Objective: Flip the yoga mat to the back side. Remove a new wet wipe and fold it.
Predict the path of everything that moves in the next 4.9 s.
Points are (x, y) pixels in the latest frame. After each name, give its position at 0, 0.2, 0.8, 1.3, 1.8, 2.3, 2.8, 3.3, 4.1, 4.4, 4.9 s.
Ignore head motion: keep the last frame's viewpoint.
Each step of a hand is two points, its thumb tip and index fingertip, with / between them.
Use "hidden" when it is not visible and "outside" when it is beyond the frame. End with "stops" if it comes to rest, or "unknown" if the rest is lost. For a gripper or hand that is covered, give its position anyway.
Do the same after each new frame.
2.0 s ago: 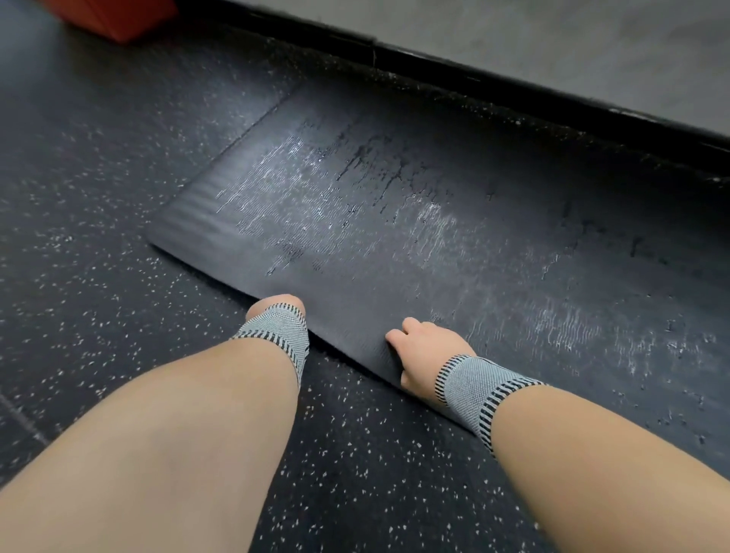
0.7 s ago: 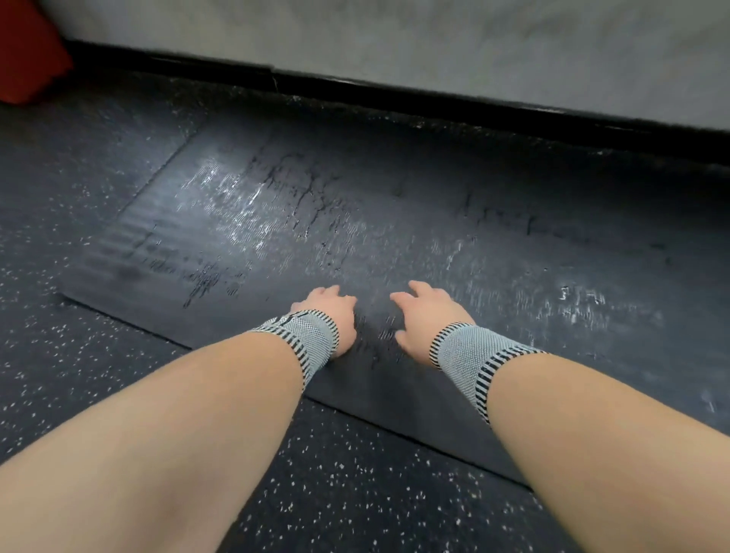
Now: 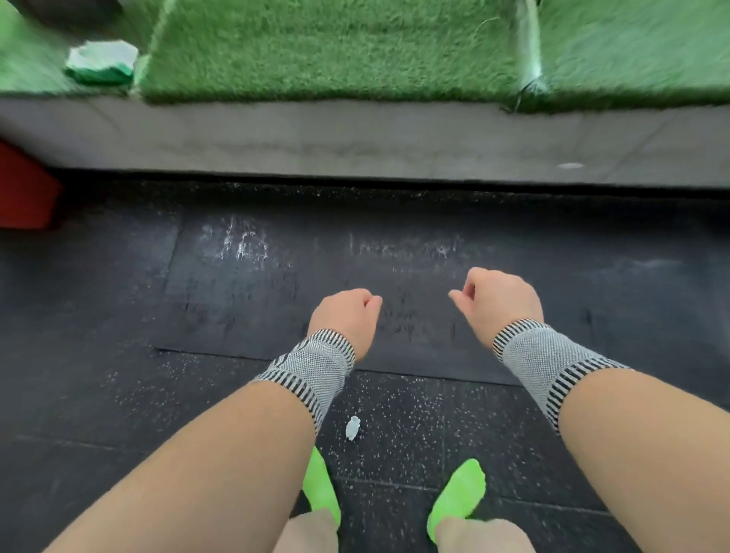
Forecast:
green and white wet wipe pack: (102, 63) (102, 63) (102, 63) (102, 63) (102, 63) (102, 63) (102, 63) (99, 59) (114, 74) stops
left hand: (377, 295)/(372, 312) (380, 290)/(373, 267) (179, 232)/(198, 200) (76, 235)/(97, 210) outside outside outside (68, 50)/(80, 40) (93, 78)/(94, 49) (93, 61)/(101, 51) (92, 62)/(102, 53)
right hand: (457, 283)/(469, 296) (527, 274)/(535, 269) (340, 258)/(370, 239) (209, 245)/(240, 229) (78, 179)/(110, 164) outside outside (73, 50)/(86, 42) (104, 50)/(108, 56) (102, 61)/(109, 65) (92, 56)/(92, 55)

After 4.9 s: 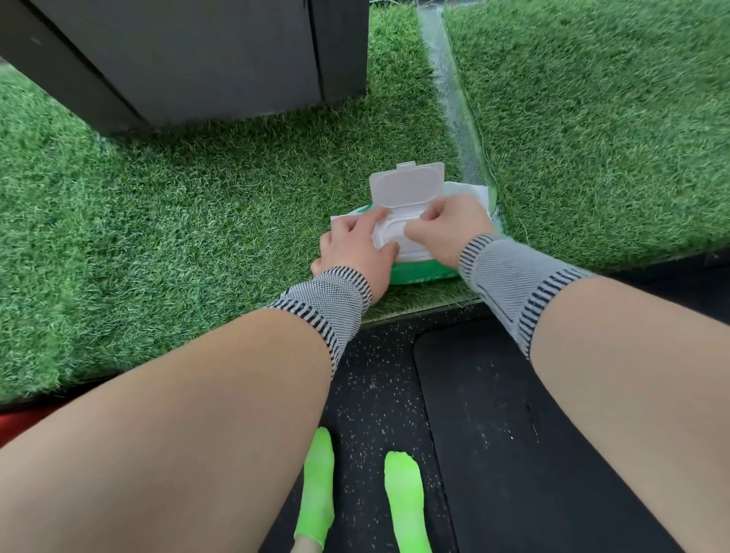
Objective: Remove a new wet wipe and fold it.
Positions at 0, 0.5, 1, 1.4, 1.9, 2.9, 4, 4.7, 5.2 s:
green and white wet wipe pack: (405, 237) (408, 237) (414, 236) (420, 231) (417, 231) (407, 229) stops
white wet wipe sheet: (401, 230) (424, 222) (499, 197) (498, 299) (490, 314) hidden hidden hidden hidden
left hand: (391, 238)/(384, 206) (396, 239)/(383, 205) (395, 242)/(380, 208) (380, 258)/(413, 209) (390, 286)/(399, 225) unknown
right hand: (409, 230)/(421, 232) (431, 210)/(428, 218) (519, 210)/(542, 184) (458, 236)/(440, 196) (450, 233)/(441, 213) unknown

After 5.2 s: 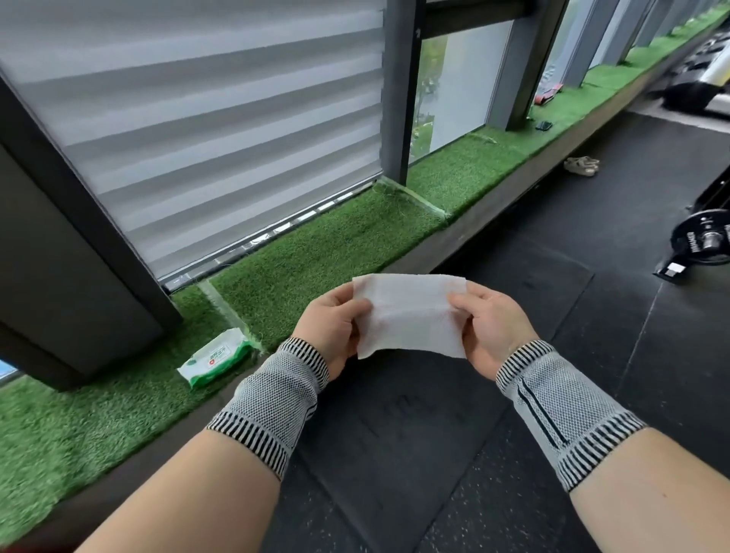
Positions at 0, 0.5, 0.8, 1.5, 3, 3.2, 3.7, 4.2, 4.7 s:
white wet wipe sheet: (411, 316) (381, 332) (402, 329) (367, 336) (363, 322) (362, 339) (358, 353) (366, 332) (379, 335)
left hand: (370, 307)/(379, 286) (319, 327)/(328, 314) (334, 297)/(347, 290) (345, 310)/(359, 312) (336, 320)/(338, 311) (324, 324)/(338, 320) (358, 332)/(365, 335) (349, 315)/(357, 319) (363, 330)/(365, 328)
right hand: (447, 298)/(430, 286) (413, 302)/(394, 322) (411, 280)/(388, 290) (378, 290)/(374, 303) (392, 309)/(387, 295) (405, 310)/(394, 311) (361, 308)/(346, 272) (380, 334)/(386, 330) (391, 327)/(399, 325)

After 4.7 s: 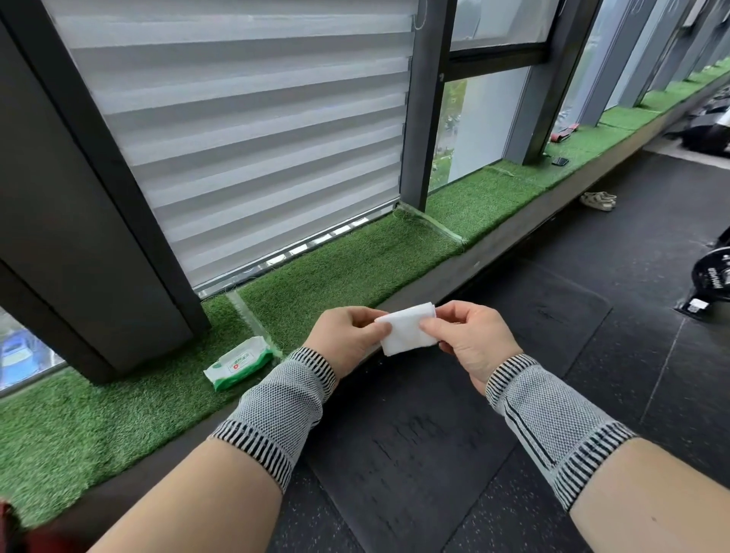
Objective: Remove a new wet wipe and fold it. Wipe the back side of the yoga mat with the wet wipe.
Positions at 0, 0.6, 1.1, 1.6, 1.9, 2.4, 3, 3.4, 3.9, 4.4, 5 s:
white wet wipe sheet: (407, 328) (395, 320) (417, 356) (532, 367) (619, 340) (681, 299) outside (721, 228) (672, 215) (618, 242) (590, 291)
left hand: (393, 323)/(395, 321) (386, 323)/(376, 321) (413, 357)/(425, 353) (523, 361)/(530, 364) (575, 325)/(579, 324) (679, 289)/(677, 285) (725, 234)/(729, 233) (708, 223)/(712, 222) (661, 208)/(662, 210) (615, 241)/(612, 240) (582, 303)/(573, 295)
right hand: (418, 321)/(425, 320) (404, 330)/(426, 306) (427, 363)/(423, 358) (536, 380)/(539, 377) (625, 348)/(627, 355) (677, 292)/(685, 296) outside (717, 223)/(720, 225) (669, 213)/(671, 215) (616, 240)/(619, 242) (588, 288)/(589, 290)

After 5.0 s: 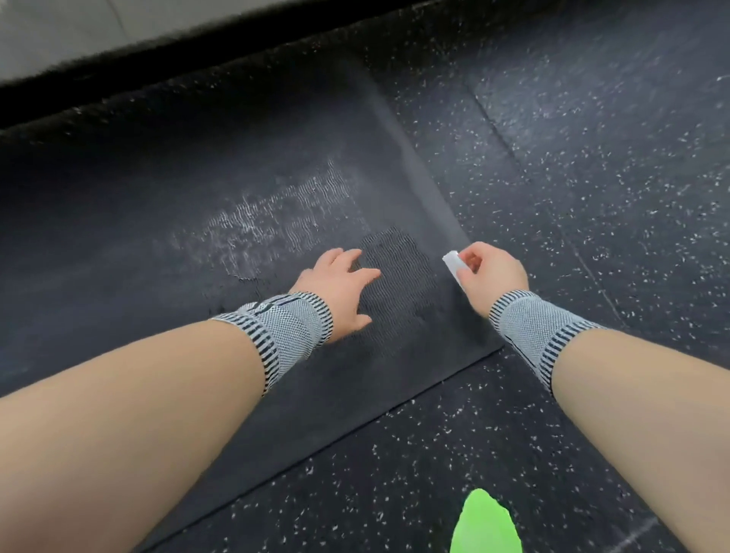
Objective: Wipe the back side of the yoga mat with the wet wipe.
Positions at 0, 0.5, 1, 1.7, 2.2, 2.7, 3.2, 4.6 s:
white wet wipe sheet: (455, 266) (473, 296) (501, 311) (483, 303) (452, 348) (459, 358) (463, 333) (428, 288)
left hand: (371, 316)/(377, 265) (386, 319)/(387, 268) (381, 321)/(386, 269) (377, 323)/(385, 269) (375, 323)/(385, 271) (380, 307)/(385, 272) (394, 292)/(383, 248) (388, 277)/(381, 231)
right hand: (453, 255)/(460, 260) (482, 300)/(476, 291) (511, 321)/(508, 309) (491, 310)/(485, 304) (471, 357)/(460, 351) (487, 370)/(477, 365) (480, 336)/(478, 334) (439, 290)/(438, 287)

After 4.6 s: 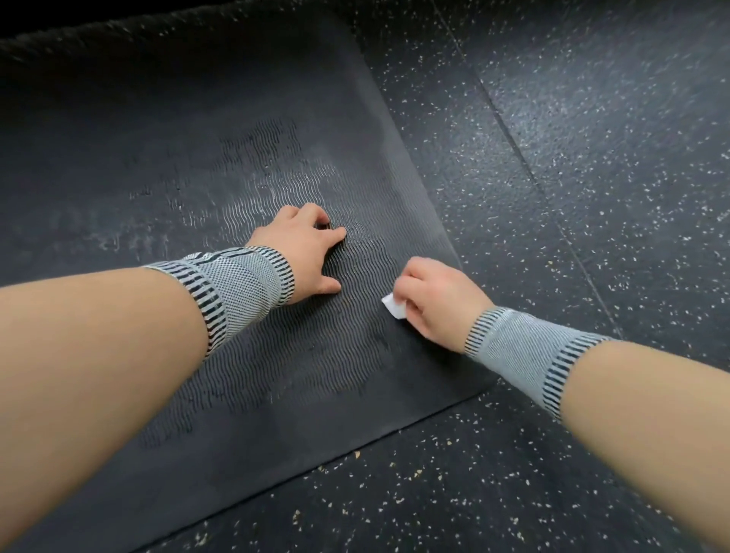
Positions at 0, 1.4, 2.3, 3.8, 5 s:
white wet wipe sheet: (395, 304) (364, 240) (385, 238) (388, 178) (375, 152)
left hand: (344, 286)/(344, 227) (328, 261)/(309, 175) (314, 270)/(309, 176) (335, 221)/(308, 181) (298, 142)/(265, 83)
right hand: (409, 308)/(407, 305) (382, 234)/(379, 237) (414, 252)/(401, 242) (407, 174)/(398, 174) (397, 155)/(388, 150)

